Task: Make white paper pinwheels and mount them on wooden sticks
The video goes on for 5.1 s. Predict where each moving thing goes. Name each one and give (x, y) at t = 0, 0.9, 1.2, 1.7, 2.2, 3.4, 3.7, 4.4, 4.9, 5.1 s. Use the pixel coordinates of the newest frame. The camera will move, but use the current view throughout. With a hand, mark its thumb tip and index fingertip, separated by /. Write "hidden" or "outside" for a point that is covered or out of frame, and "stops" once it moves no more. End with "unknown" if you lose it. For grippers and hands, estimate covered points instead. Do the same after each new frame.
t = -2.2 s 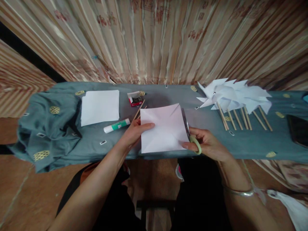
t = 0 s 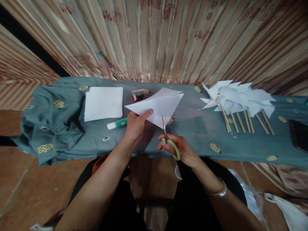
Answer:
left hand: (155, 110)/(151, 104) (153, 109)/(149, 103) (154, 109)/(150, 104) (156, 111)/(151, 103) (156, 112)/(153, 106) (150, 106)/(147, 104) (152, 107)/(149, 104) stops
right hand: (161, 146)/(158, 141) (160, 145)/(159, 141) (159, 146)/(159, 140) (158, 144)/(159, 139) (158, 143)/(160, 139) (160, 142)/(161, 137) (161, 139)/(163, 138) stops

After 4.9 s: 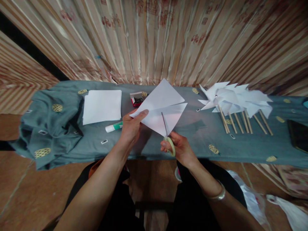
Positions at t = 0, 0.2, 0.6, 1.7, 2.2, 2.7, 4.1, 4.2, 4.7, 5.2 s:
creased white paper square: (160, 108) (160, 108) (161, 108) (159, 107) (154, 102) (168, 117) (150, 104) (148, 100) (152, 100) (153, 102)
scissors with light green handles: (167, 136) (168, 136) (168, 136) (167, 139) (182, 128) hidden (179, 130) (170, 139) (165, 138) (166, 137)
left hand: (151, 111)/(147, 108) (151, 110)/(147, 108) (151, 111)/(148, 108) (148, 110)/(145, 107) (144, 108)/(139, 105) (157, 118)/(155, 114) (147, 105)/(145, 110) (145, 102)/(143, 106) (150, 105)/(148, 110) (151, 108)/(149, 111)
right hand: (159, 142)/(161, 139) (159, 142)/(161, 140) (159, 141)/(162, 142) (159, 143)/(159, 141) (175, 131)/(171, 128) unknown

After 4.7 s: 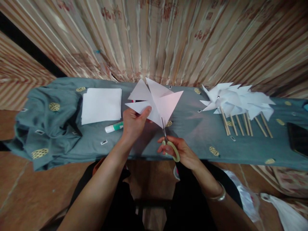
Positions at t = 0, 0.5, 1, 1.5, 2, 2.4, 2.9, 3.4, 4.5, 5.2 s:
creased white paper square: (154, 101) (155, 103) (154, 103) (154, 104) (153, 103) (153, 104) (156, 106) (156, 106) (158, 106) (159, 107)
left hand: (152, 107)/(150, 111) (153, 109)/(151, 112) (152, 109)/(150, 112) (152, 109)/(150, 113) (151, 109)/(149, 112) (150, 109)/(149, 109) (154, 112)/(150, 109) (154, 113)/(151, 111) (156, 114)/(153, 112) (158, 116)/(154, 110)

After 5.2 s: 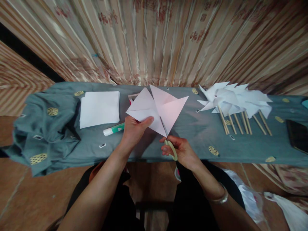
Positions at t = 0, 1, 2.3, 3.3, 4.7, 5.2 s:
creased white paper square: (156, 109) (158, 112) (159, 113) (158, 114) (160, 129) (160, 132)
scissors with light green handles: (167, 139) (170, 143) (170, 142) (169, 141) (200, 136) (198, 131)
left hand: (155, 118)/(151, 112) (156, 120)/(153, 114) (158, 122)/(154, 113) (157, 122)/(154, 115) (159, 133)/(154, 125) (161, 141)/(157, 135)
right hand: (160, 147)/(161, 143) (159, 148)/(161, 143) (161, 149)/(162, 146) (160, 148)/(161, 144) (197, 144)/(202, 134) (195, 135)/(197, 128)

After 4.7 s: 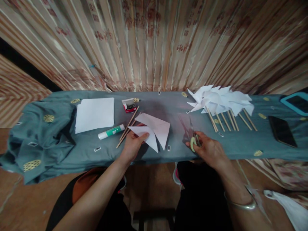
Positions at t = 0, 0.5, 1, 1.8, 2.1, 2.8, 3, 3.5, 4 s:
green and white glue stick: (111, 132) (111, 132) (113, 133) (137, 136) (155, 136) (165, 120) (163, 121) (163, 123) (161, 124)
left hand: (151, 133)/(147, 127) (153, 141)/(150, 136) (119, 132)/(122, 127) (131, 144)/(134, 135) (152, 145)/(154, 136) (151, 144)/(156, 140) (153, 144)/(156, 142) stops
right hand: (189, 143)/(193, 133) (185, 134)/(187, 128) (165, 140)/(163, 131) (148, 146)/(147, 136) (152, 138)/(151, 134) (158, 124)/(160, 122) (156, 125)/(158, 125) (155, 127)/(157, 126) (153, 129)/(156, 130)

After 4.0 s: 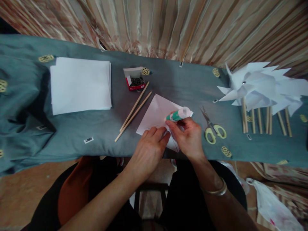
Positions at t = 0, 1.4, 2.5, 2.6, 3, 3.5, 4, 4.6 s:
green and white glue stick: (178, 115) (175, 116) (178, 119) (178, 118) (179, 118) (179, 116) (177, 115) (195, 111)
right hand: (167, 121)/(169, 122) (165, 123)/(167, 120) (168, 126)/(170, 123) (168, 125)/(170, 122) (169, 125)/(171, 121) (168, 123)/(171, 120) (167, 122)/(169, 119) (186, 113)/(185, 114)

